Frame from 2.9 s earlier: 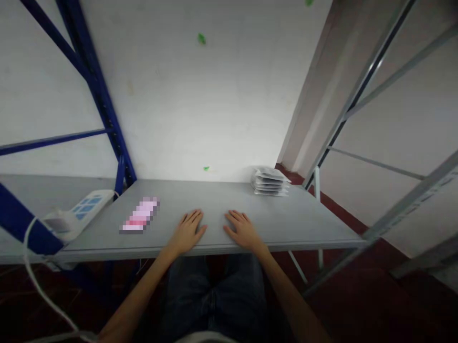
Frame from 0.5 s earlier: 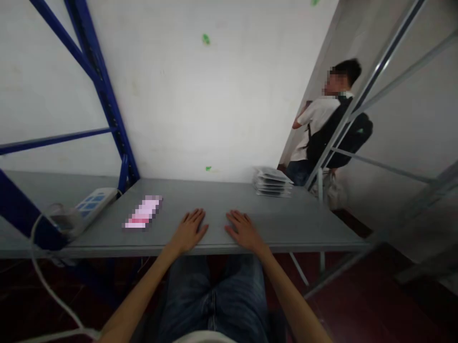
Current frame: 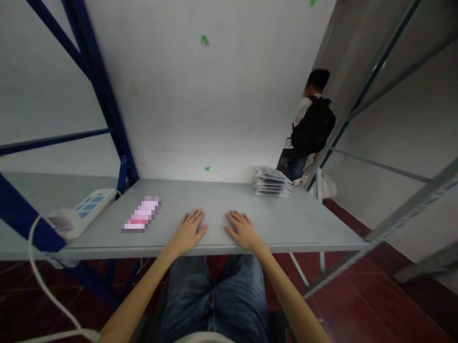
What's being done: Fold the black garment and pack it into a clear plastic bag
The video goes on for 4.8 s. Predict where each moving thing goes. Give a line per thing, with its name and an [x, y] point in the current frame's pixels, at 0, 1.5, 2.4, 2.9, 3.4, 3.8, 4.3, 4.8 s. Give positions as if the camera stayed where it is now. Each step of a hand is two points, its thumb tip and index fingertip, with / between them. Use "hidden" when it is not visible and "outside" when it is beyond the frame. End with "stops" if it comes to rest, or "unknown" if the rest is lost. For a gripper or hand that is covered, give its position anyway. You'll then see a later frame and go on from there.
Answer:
clear plastic bag: [272, 173] [239, 189] [198, 212] [197, 213] [221, 208] [221, 210] stops
black garment: hidden hidden hidden hidden [220, 209] [222, 210] [222, 215] [222, 220]
left hand: [206, 226]/[206, 214] [206, 223]/[195, 202] [211, 227]/[215, 222] [211, 229]/[218, 226] [194, 215]/[197, 213] [201, 217]/[202, 215] [209, 228]/[207, 228] [216, 228]/[216, 210]
right hand: [226, 228]/[225, 215] [242, 195]/[238, 187] [219, 224]/[216, 223] [218, 225]/[216, 224] [243, 210]/[242, 212] [243, 213]/[236, 211] [231, 218]/[224, 209] [215, 228]/[214, 215]

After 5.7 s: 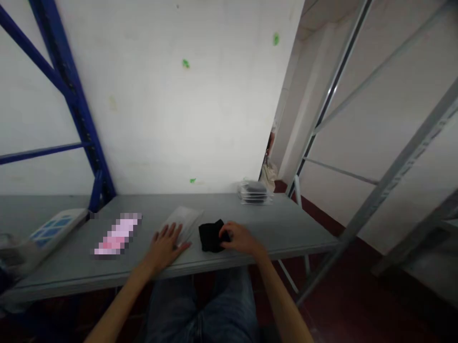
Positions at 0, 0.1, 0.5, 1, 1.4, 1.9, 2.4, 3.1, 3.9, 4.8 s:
clear plastic bag: [182, 222] [181, 222] [198, 220] [205, 220] [209, 221] [204, 218] [251, 216] [271, 222] stops
black garment: [213, 236] [217, 232] [203, 233] [203, 232] [203, 231] [203, 230] [203, 230] [208, 227] [214, 223] [202, 227]
left hand: [186, 244]/[182, 226] [179, 240]/[179, 226] [191, 230]/[193, 227] [189, 240]/[201, 234] [197, 240]/[204, 238] [194, 235]/[201, 230] [184, 232]/[187, 232] [195, 240]/[198, 229] [201, 245]/[208, 230] [193, 235]/[179, 215]
right hand: [223, 245]/[220, 239] [226, 240]/[223, 234] [211, 236]/[205, 227] [196, 249]/[191, 242] [197, 243]/[194, 241] [221, 224]/[218, 224] [276, 229]/[272, 225] [274, 225]/[273, 224] [230, 222]/[231, 227] [210, 231]/[207, 215]

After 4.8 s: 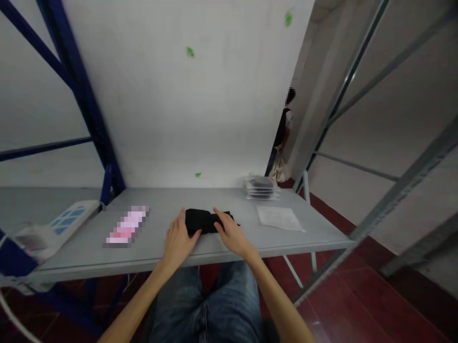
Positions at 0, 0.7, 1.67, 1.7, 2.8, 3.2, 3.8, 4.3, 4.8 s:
black garment: [208, 221] [211, 217] [210, 221] [210, 221] [210, 225] [214, 225] [212, 220] [213, 220] [217, 221]
left hand: [198, 228]/[185, 208] [181, 221]/[173, 211] [182, 233]/[186, 229] [183, 235]/[186, 231] [176, 199]/[173, 194] [196, 229]/[198, 226] [202, 199]/[205, 195] [204, 216]/[204, 207] [202, 219]/[202, 206]
right hand: [215, 225]/[212, 209] [236, 228]/[234, 221] [241, 233]/[238, 229] [241, 236]/[238, 232] [244, 223]/[240, 223] [245, 223]/[239, 217] [226, 200]/[225, 190] [217, 213]/[220, 205] [234, 209]/[236, 198]

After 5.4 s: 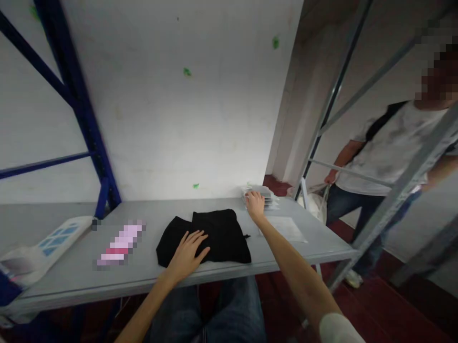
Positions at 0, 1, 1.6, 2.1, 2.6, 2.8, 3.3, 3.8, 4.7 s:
clear plastic bag: [258, 192] [213, 227] [207, 228] [209, 226] [209, 226] [210, 229] [208, 234] [206, 234] [176, 215]
black garment: hidden hidden hidden hidden hidden [210, 229] [214, 238] [212, 239] [230, 220]
left hand: [208, 248]/[209, 236] [199, 244]/[199, 242] [196, 241]/[196, 241] [189, 232]/[187, 235] [188, 230]/[187, 232] [193, 233]/[190, 235] [205, 245]/[201, 247] [189, 248]/[204, 231] [163, 228]/[169, 218]
right hand: [247, 197]/[245, 195] [199, 245]/[198, 243] [216, 234]/[214, 235] [235, 222]/[232, 223] [236, 222]/[231, 222] [236, 223]/[229, 223] [221, 241]/[217, 232] [219, 238]/[211, 232] [236, 224]/[234, 212]

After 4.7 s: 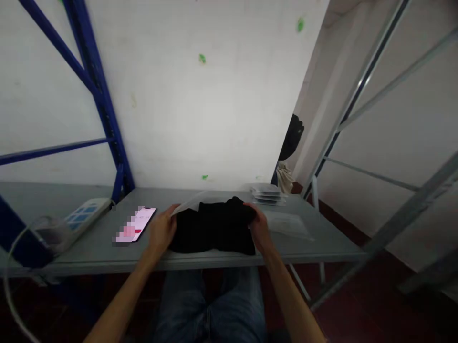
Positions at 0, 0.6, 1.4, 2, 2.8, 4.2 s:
clear plastic bag: [188, 203] [211, 219] [205, 217] [246, 207] hidden [287, 221]
black garment: [240, 212] [228, 210] [228, 210] [228, 210] [228, 210] [199, 217]
left hand: [174, 214]/[180, 205] [195, 220]/[203, 215] [211, 232]/[217, 229] [204, 224]/[207, 224] [204, 227]/[207, 225] [186, 215]/[187, 210]
right hand: [244, 216]/[242, 205] [236, 218]/[231, 212] [219, 229]/[212, 221] [271, 210]/[264, 207] unknown

